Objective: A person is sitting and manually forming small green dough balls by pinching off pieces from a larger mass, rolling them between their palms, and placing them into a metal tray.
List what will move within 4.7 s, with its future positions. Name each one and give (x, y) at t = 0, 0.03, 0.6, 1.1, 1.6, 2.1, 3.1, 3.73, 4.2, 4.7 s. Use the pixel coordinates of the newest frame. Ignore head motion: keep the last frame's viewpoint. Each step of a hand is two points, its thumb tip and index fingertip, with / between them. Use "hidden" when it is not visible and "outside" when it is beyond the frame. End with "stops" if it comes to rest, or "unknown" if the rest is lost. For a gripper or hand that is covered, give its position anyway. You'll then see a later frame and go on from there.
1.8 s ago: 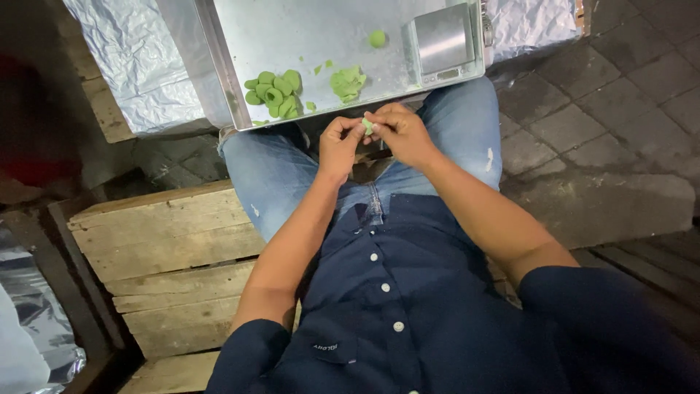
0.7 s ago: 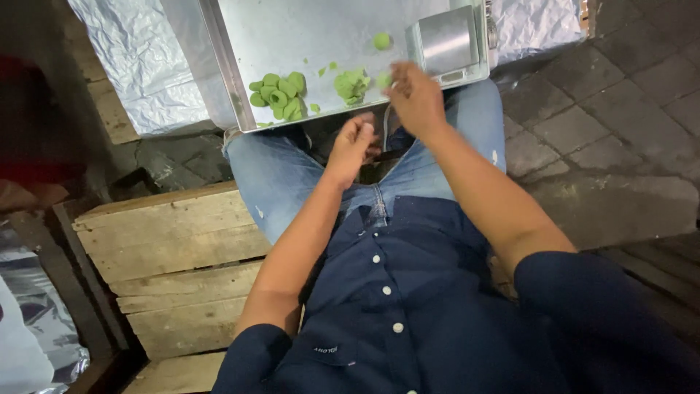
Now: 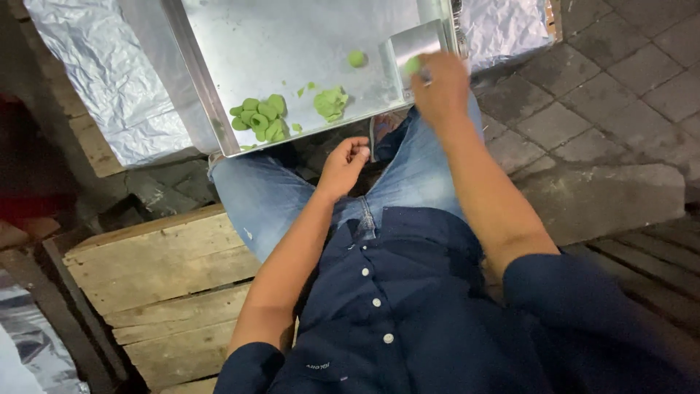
small green dough piece: (412, 66) (402, 78) (361, 144) (354, 145) (352, 145) (358, 164) (367, 178) (360, 180) (369, 179) (362, 162)
left hand: (365, 151)/(365, 141) (363, 148)/(363, 136) (358, 149)/(359, 140) (347, 147)/(351, 138) (354, 149)/(354, 143) (353, 155)/(356, 149) (359, 177)/(362, 168) (357, 180)/(353, 170) (368, 190)/(363, 169) (352, 165)/(355, 161)
right hand: (410, 79)/(415, 64) (400, 94)/(404, 78) (366, 149)/(363, 140) (359, 152)/(357, 138) (359, 152)/(357, 133) (363, 170)/(357, 155) (368, 185)/(368, 162) (366, 194)/(369, 169) (373, 188)/(372, 166) (371, 173)/(366, 161)

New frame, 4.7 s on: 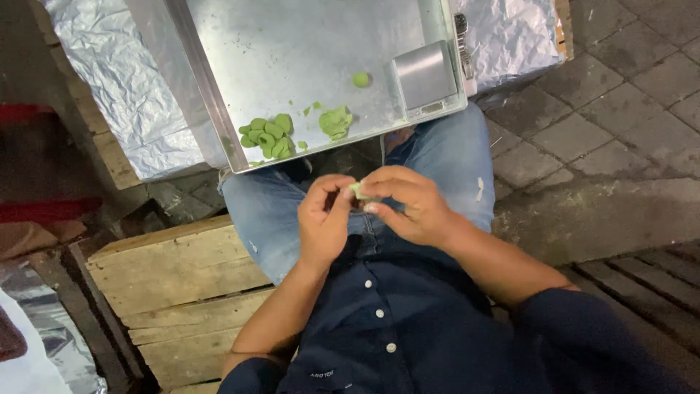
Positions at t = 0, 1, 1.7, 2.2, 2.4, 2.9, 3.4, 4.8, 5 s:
small green dough piece: (358, 190) (367, 227) (378, 268) (374, 260) (373, 255) (366, 253) (367, 265) (370, 248) (371, 257)
left hand: (350, 192)/(353, 188) (356, 219)/(354, 206) (374, 280)/(373, 258) (362, 265)/(367, 256) (373, 269)/(368, 249) (370, 259)/(364, 246) (360, 253)/(362, 247) (369, 259)/(366, 237) (367, 262)/(369, 248)
right hand: (366, 202)/(360, 191) (363, 237)/(359, 205) (378, 275)/(382, 263) (381, 260)/(384, 242) (376, 262)/(380, 234) (373, 256)/(379, 243) (371, 281)/(361, 250) (374, 255)/(377, 232) (373, 264)/(376, 243)

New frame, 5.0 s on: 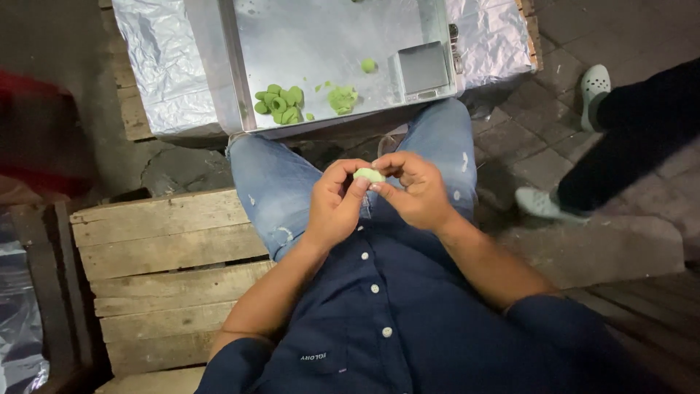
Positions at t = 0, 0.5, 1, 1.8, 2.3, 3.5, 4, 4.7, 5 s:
left hand: (365, 177)/(368, 166) (361, 173)/(371, 175) (371, 186)/(371, 171) (366, 177)/(365, 163) (352, 170)/(365, 174) (351, 167)/(361, 159) (356, 169)/(363, 162) (368, 182)/(371, 164) (368, 182)/(369, 171)
right hand: (371, 183)/(375, 162) (372, 196)/(369, 163) (377, 184)/(382, 177) (370, 181)/(375, 163) (368, 192)/(364, 160) (369, 182)/(368, 172) (370, 184)/(376, 168) (376, 181)/(378, 167) (375, 182)/(378, 174)

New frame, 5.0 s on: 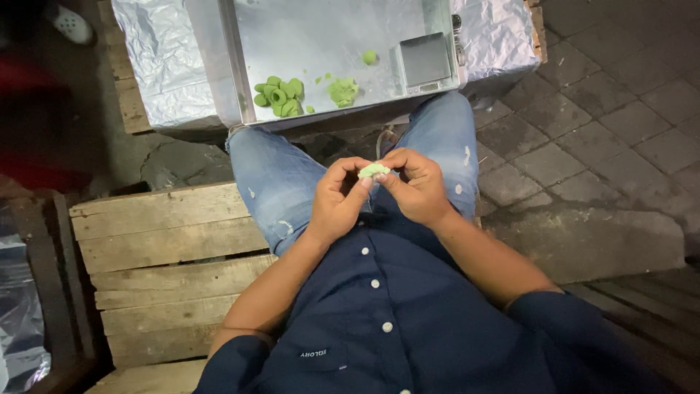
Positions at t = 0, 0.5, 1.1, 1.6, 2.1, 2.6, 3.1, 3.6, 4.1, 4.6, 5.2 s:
left hand: (369, 177)/(370, 166) (359, 167)/(365, 152) (361, 167)/(367, 164) (359, 171)/(374, 175) (365, 178)/(366, 168) (361, 174)/(364, 163) (375, 188)/(373, 166) (369, 173)/(369, 161) (368, 177)/(369, 165) (356, 167)/(357, 159) (369, 186)/(360, 151)
right hand: (375, 177)/(379, 169) (370, 177)/(374, 164) (366, 184)/(369, 157) (372, 185)/(374, 166) (377, 175)/(380, 175) (371, 180)/(376, 167) (381, 173)/(382, 164) (373, 177)/(375, 160) (372, 176)/(375, 157) (373, 184)/(371, 159) (374, 179)/(376, 168)

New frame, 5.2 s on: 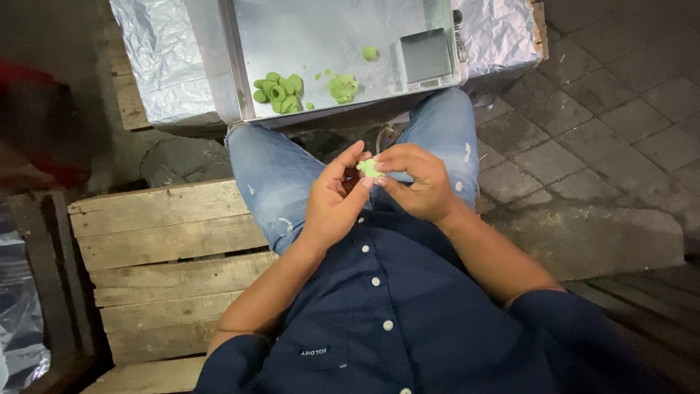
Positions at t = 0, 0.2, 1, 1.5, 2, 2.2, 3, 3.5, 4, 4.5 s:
left hand: (370, 182)/(360, 147) (377, 188)/(364, 147) (365, 172)/(364, 160) (370, 180)/(364, 153) (353, 161)/(357, 156) (356, 163)/(359, 161) (366, 172)/(369, 166) (384, 196)/(374, 169) (367, 171)/(370, 169) (368, 179)/(372, 172)
right hand: (375, 175)/(376, 164) (377, 176)/(387, 165) (381, 162)/(379, 152) (376, 173)/(372, 166) (373, 179)/(375, 154) (370, 173)/(370, 160) (376, 185)/(381, 166) (381, 166)/(386, 165) (380, 175)/(373, 167) (377, 173)/(377, 161)

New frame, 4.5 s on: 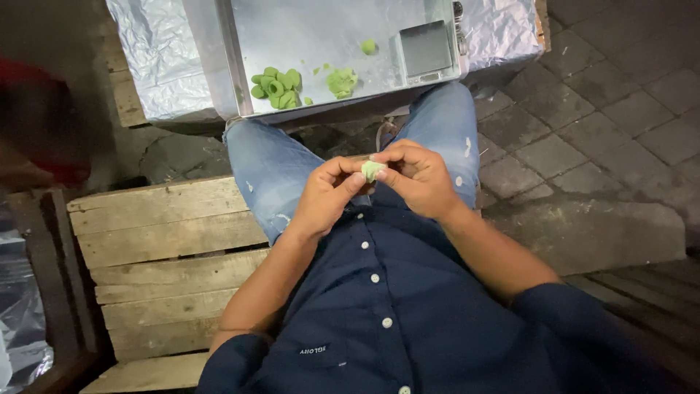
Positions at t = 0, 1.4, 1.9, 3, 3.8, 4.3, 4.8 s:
small green dough piece: (372, 170) (373, 173) (382, 179) (378, 176) (367, 170) (364, 167) (375, 172)
left hand: (368, 175)/(372, 168) (376, 185)/(372, 168) (377, 187)/(376, 176) (375, 180)/(375, 169) (358, 169)/(368, 158) (357, 160)/(361, 157) (375, 183)/(378, 160)
right hand: (377, 169)/(377, 157) (375, 176)/(388, 150) (382, 186)/(389, 157) (381, 176)/(385, 169) (367, 178)/(382, 165) (366, 180)/(370, 160) (378, 179)/(387, 158)

